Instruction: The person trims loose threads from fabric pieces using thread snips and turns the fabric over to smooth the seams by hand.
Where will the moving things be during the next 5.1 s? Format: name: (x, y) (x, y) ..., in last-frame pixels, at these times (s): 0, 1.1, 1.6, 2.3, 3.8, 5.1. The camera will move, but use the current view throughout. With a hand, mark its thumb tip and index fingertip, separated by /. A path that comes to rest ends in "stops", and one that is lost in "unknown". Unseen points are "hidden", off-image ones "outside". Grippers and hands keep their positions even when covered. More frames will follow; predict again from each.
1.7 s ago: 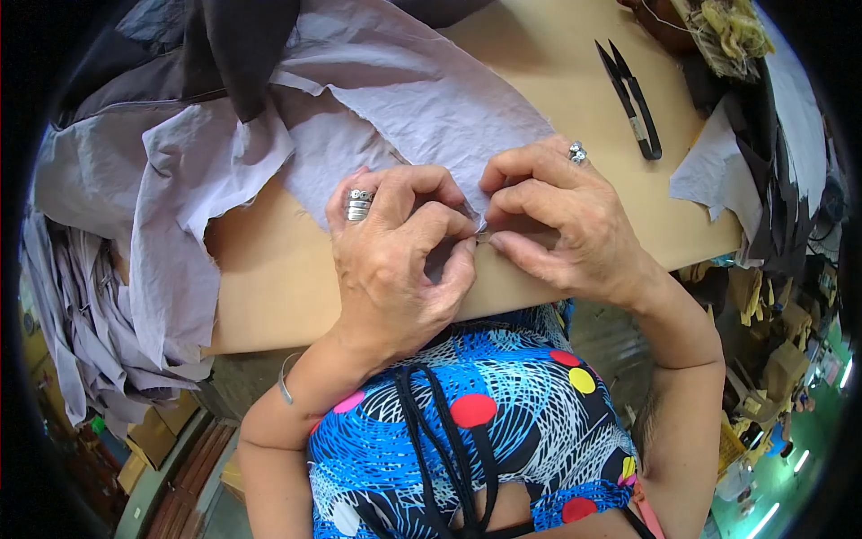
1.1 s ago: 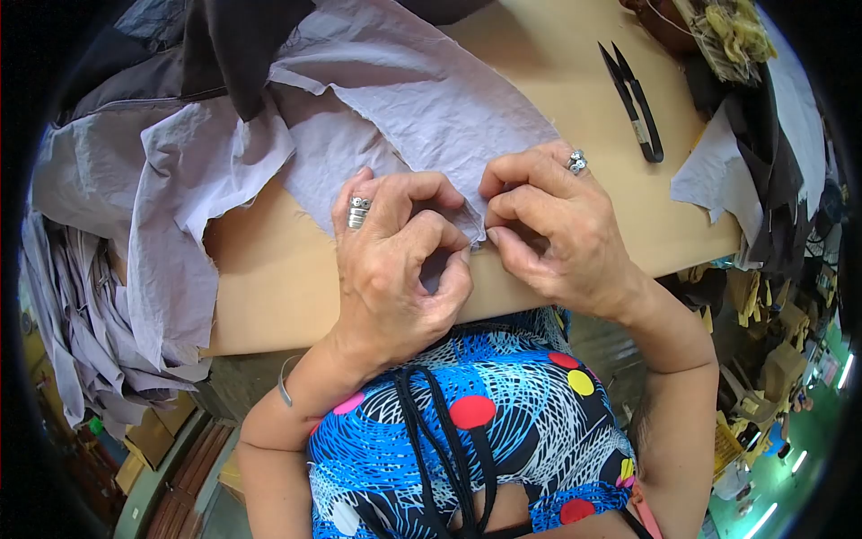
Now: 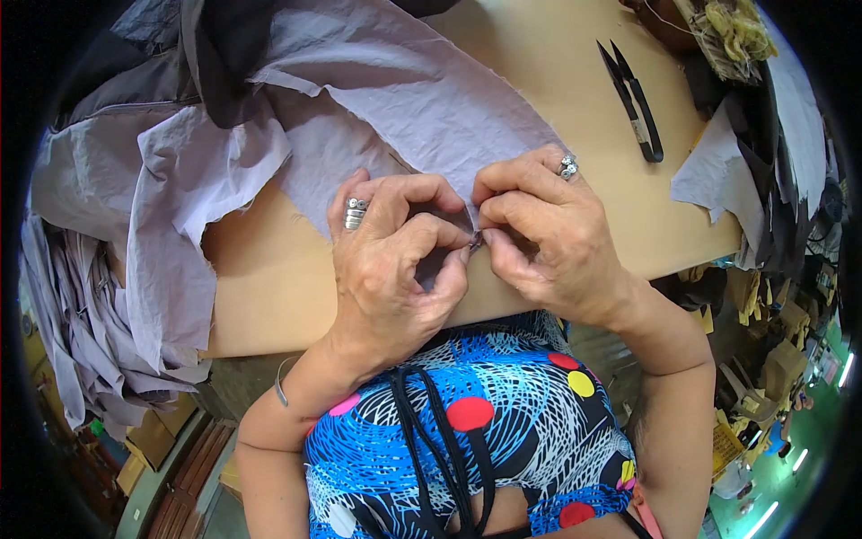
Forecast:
black thread snips: (633, 104) (633, 104) (633, 104) (635, 85) (532, 122) (631, 104)
left hand: (449, 252)/(452, 243) (452, 247)/(454, 239) (452, 248)/(451, 244) (454, 244)/(453, 242) (457, 245)/(456, 240) (438, 250)/(482, 229)
right hand: (494, 233)/(496, 223) (494, 227)/(496, 213) (481, 226)/(488, 203) (632, 95)/(644, 58) (518, 135)/(519, 96) (506, 218)/(482, 180)

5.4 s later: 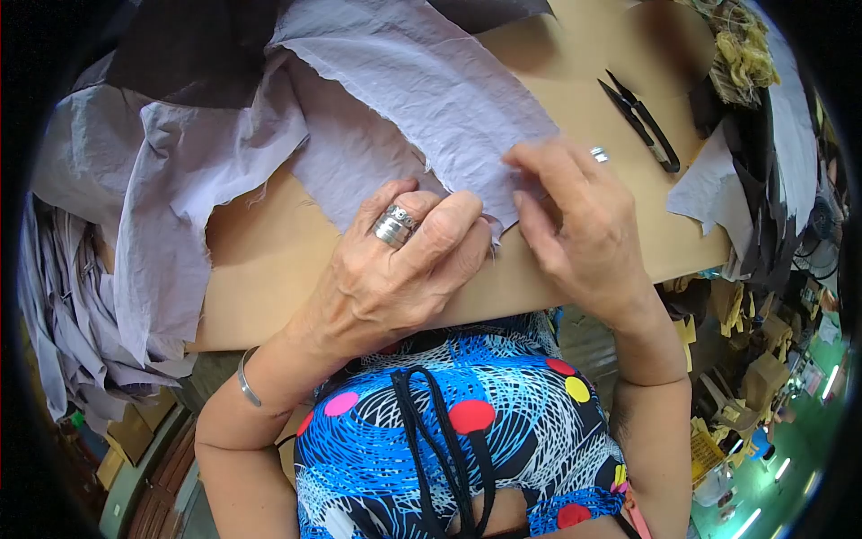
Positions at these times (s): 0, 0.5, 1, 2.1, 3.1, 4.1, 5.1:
black thread snips: (642, 123) (642, 123) (642, 123) (642, 123) (646, 164) (465, 146) (311, 76)
lavender fabric piece: (401, 125) (407, 126) (410, 126) (417, 124) (419, 130) (423, 136) (395, 170)
left hand: (449, 255)/(489, 228) (441, 266)/(473, 223) (446, 265)/(483, 215) (443, 272)/(468, 241) (491, 295)/(535, 252) (503, 309)/(528, 278) (498, 302)/(549, 266)
right hand: (524, 197)/(517, 151) (541, 172)/(534, 113) (556, 174)/(537, 141) (539, 145)/(521, 121) (615, 185)/(623, 152) (484, 175)/(472, 140) (334, 72)/(321, 56)

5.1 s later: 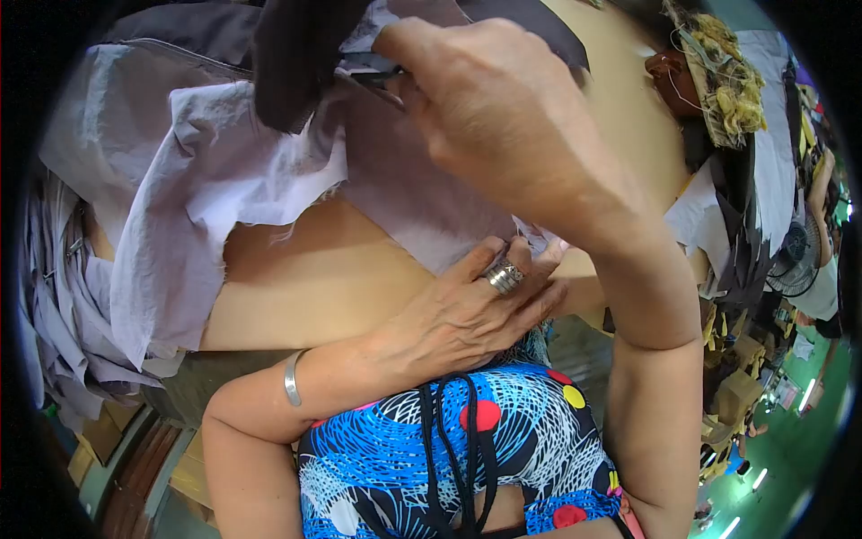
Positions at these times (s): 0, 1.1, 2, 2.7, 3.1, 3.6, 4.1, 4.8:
black thread snips: (384, 78) (362, 88) (421, 53) (582, 89) stops
lavender fabric piece: (424, 182) (415, 181) (414, 156) (419, 162) (407, 147) (413, 150) (430, 167) (438, 160)
left hand: (513, 310)/(559, 280) (353, 127)/(285, 51) (358, 133)/(288, 49) (343, 131)/(289, 54) (340, 129)/(288, 48) (455, 247)/(452, 236) (459, 260)/(474, 239) (452, 276)/(490, 233)
right hand: (407, 80)/(397, 61) (385, 100)/(381, 83) (424, 69)/(424, 45) (358, 499)/(326, 469) outside (500, 238)/(507, 222) (532, 175)/(541, 132) (549, 164)/(540, 108)

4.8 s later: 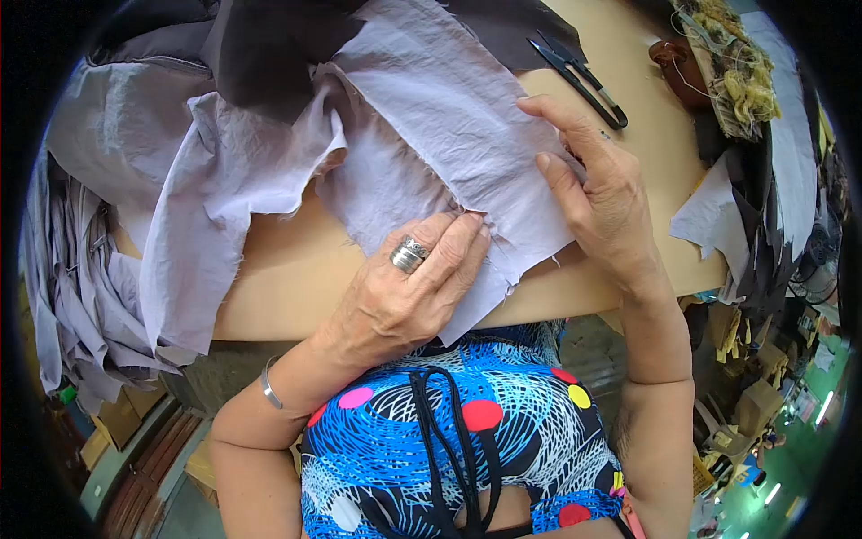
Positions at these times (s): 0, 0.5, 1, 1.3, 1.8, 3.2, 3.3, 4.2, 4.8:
black thread snips: (580, 81) (580, 81) (580, 81) (580, 81) (580, 81) (578, 199) (566, 217) (584, 96) (612, 108)
lavender fabric piece: (428, 159) (430, 161) (432, 161) (435, 161) (431, 160) (435, 153) (433, 153) (440, 150) (446, 144)
left hand: (447, 274)/(483, 231) (464, 308)/(508, 276) (453, 282)/(494, 243) (460, 278)/(482, 248) (452, 283)/(489, 247) (467, 285)/(500, 249) (469, 287)/(495, 250) (448, 273)/(490, 230) (438, 246)/(483, 211)
right hand: (544, 160)/(528, 101) (543, 161)/(522, 112) (541, 169)/(527, 108) (516, 238)/(511, 183) (529, 218)/(522, 171) (584, 200)/(559, 153) (551, 241)/(543, 174) (575, 104)/(588, 53) (516, 109)/(500, 46)

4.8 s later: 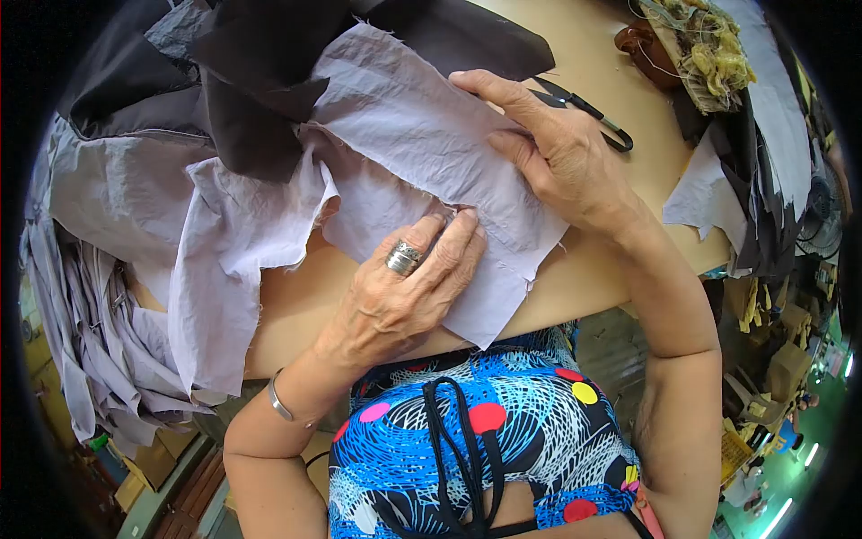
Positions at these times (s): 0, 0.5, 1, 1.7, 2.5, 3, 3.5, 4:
left hand: (438, 271)/(474, 234) (456, 290)/(483, 264) (439, 264)/(452, 229) (457, 275)/(475, 255) (461, 274)/(488, 226) (412, 265)/(433, 224) (415, 256)/(442, 228) (418, 257)/(437, 234)
right hand: (489, 132)/(460, 76) (493, 138)/(455, 92) (496, 136)/(456, 85) (488, 132)/(439, 87) (492, 128)/(443, 92) (492, 133)/(446, 67) (466, 116)/(417, 65) (465, 116)/(414, 70)

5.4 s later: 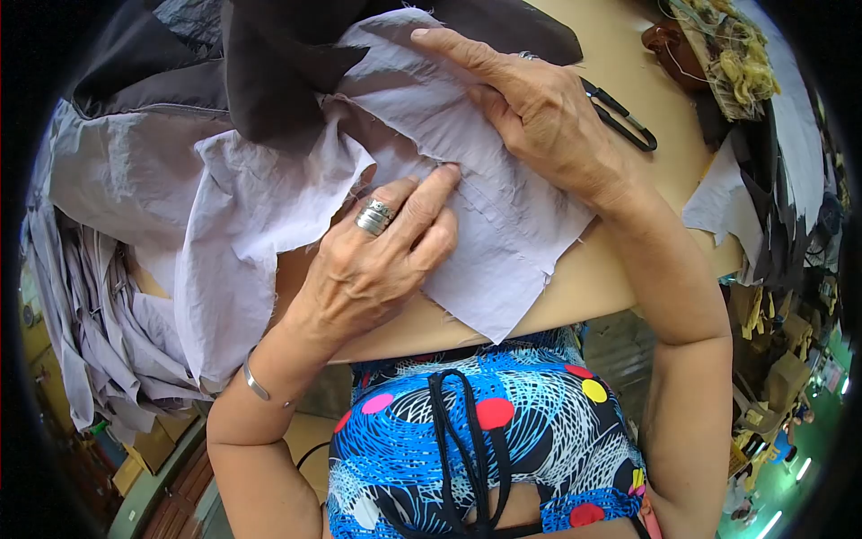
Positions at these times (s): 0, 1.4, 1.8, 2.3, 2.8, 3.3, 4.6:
black thread snips: (610, 112) (610, 112) (602, 108) (498, 168) (435, 129) (511, 116) (550, 111)
lavender fabric piece: (447, 162) (449, 164) (452, 163) (448, 163) (438, 166) (452, 167) (473, 169)
left hand: (423, 238)/(435, 218) (421, 242)/(437, 210) (434, 253)/(455, 230) (443, 250)/(466, 218) (444, 251)/(471, 219) (417, 212)/(438, 174) (425, 173)/(453, 158)
right hand: (472, 89)/(416, 33) (476, 94)/(426, 46) (616, 129)/(617, 85) (514, 179)/(497, 142) (461, 144)/(444, 121) (497, 133)/(497, 89) (499, 263)/(472, 225)

